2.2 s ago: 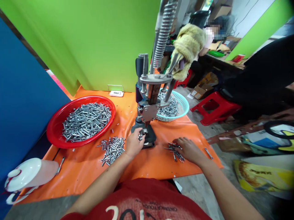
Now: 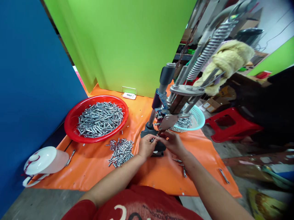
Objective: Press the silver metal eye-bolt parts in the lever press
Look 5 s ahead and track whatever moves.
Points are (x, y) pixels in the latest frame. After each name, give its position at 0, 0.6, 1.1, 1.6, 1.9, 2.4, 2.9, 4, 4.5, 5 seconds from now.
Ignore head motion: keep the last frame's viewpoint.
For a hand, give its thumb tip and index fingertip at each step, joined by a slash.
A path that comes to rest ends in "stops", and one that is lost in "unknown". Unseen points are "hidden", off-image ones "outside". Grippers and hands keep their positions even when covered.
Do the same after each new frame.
press lever with yellow cloth-wrapped handle: (227, 63) (243, 73) (256, 119) (232, 170) (190, 156) (180, 150) (229, 83) (222, 65) stops
left hand: (158, 139)/(158, 138) (158, 139)/(157, 140) (157, 139)/(157, 139) (157, 141)/(156, 137) (157, 142)/(155, 137) (159, 141)/(158, 139) (158, 142)/(155, 140) (130, 141)/(132, 139) (156, 144)/(153, 142) unknown
right hand: (157, 138)/(158, 138) outside/(270, 72) (220, 98)/(218, 108) (212, 142)/(207, 138) (187, 154)/(184, 147) (176, 149)/(178, 141) (226, 88)/(208, 95) (175, 147)/(173, 144) (156, 149)/(156, 148) (159, 151)/(158, 147)

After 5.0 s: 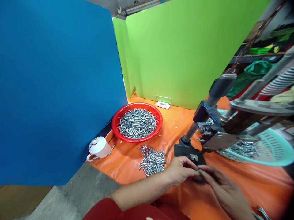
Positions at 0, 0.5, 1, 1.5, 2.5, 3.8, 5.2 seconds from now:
right hand: (201, 173)/(198, 169) (199, 164)/(196, 161) (224, 169)/(220, 167) (229, 186)/(227, 185) (204, 157)/(204, 156) unknown

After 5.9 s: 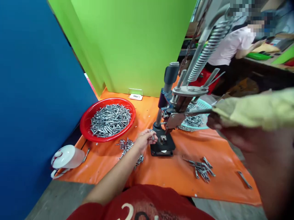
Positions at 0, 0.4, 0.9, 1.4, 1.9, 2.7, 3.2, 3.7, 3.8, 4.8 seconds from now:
press lever with yellow cloth-wrapped handle: (257, 110) (232, 58) stops
short silver metal sleeve: hidden hidden hidden (148, 142) (154, 142) (160, 139) (172, 149) (160, 138) stops
silver eye-bolt: hidden hidden hidden hidden hidden hidden (187, 154) (168, 134) (168, 134) (165, 136)
left hand: (153, 132)/(154, 134) (141, 142)/(142, 142) (142, 142)/(142, 140) (153, 143)/(152, 143) (163, 142)/(160, 142) (162, 140)/(163, 137) (172, 152)/(174, 147) (165, 140)/(163, 137) (164, 139)/(163, 137) (166, 137)/(166, 139)
right hand: (261, 90)/(235, 112) (216, 98)/(202, 98) (168, 149)/(166, 150) (164, 150)/(162, 149) (166, 144)/(165, 144) (189, 149)/(186, 146) (189, 155)/(187, 155) (168, 136)/(168, 136) (167, 135)/(168, 136) (177, 124)/(178, 123)

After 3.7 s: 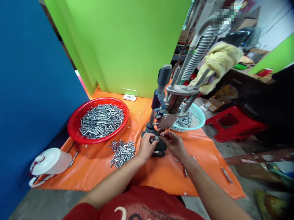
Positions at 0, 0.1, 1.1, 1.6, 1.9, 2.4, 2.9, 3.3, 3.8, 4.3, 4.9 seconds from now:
press lever with yellow cloth-wrapped handle: (218, 64) (218, 64) (218, 64) (237, 93) (251, 114) (226, 153) (178, 145) (182, 151) (216, 64) (219, 64) (219, 64)
short silver metal sleeve: (153, 139) (153, 139) (154, 139) (153, 140) (153, 140) (155, 139) (155, 140) (155, 141) (155, 139) (143, 136) hidden
left hand: (157, 141)/(156, 138) (157, 140)/(156, 138) (158, 138)/(158, 140) (158, 138)/(158, 141) (158, 138)/(158, 141) (158, 141)/(155, 138) (158, 141)/(155, 138) (159, 140)/(158, 139) (159, 140)/(158, 140) (146, 139)/(146, 137) (131, 142)/(132, 142)
right hand: (160, 137)/(161, 137) (160, 136)/(161, 137) (169, 125)/(170, 124) unknown

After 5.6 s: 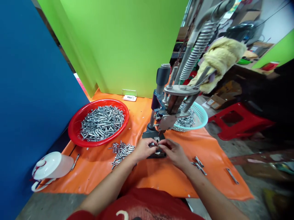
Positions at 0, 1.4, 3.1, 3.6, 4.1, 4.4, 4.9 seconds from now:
press lever with yellow cloth-wrapped handle: (221, 61) (221, 61) (218, 61) (254, 122) (209, 150) (194, 160) (180, 147)
short silver metal sleeve: (153, 144) (165, 157) (155, 140) stops
silver eye-bolt: hidden (172, 158) (159, 138) stops
left hand: (157, 147)/(158, 145) (167, 160)/(167, 159) (160, 139)/(159, 141) (159, 139)/(159, 141) (159, 143)/(156, 138) stops
right hand: (159, 145)/(158, 144) (174, 159)/(174, 159) (231, 63)/(202, 78) (221, 93)/(262, 104) unknown

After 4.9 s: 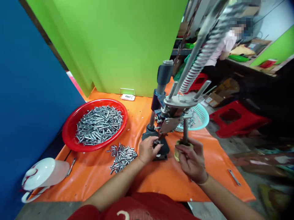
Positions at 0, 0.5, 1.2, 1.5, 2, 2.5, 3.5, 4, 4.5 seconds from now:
press lever with yellow cloth-wrapped handle: (183, 151) (260, 99) (232, 57) stops
short silver metal sleeve: (156, 142) (144, 142) hidden hidden hidden hidden hidden hidden hidden
short silver metal sleeve: hidden hidden hidden (143, 148) (153, 152) (153, 143) stops
left hand: (161, 144)/(158, 140) (150, 145)/(150, 144) (133, 149)/(133, 149) (151, 154)/(150, 152) (163, 158)/(160, 155) (156, 146)/(154, 139) stops
right hand: (180, 151)/(176, 145) (252, 96)/(229, 108) (193, 134)/(185, 131) (164, 153)/(160, 150) (162, 154)/(161, 154) (160, 145)/(160, 143) (161, 144)/(160, 143) (175, 142)/(174, 143) (190, 167)/(190, 168)

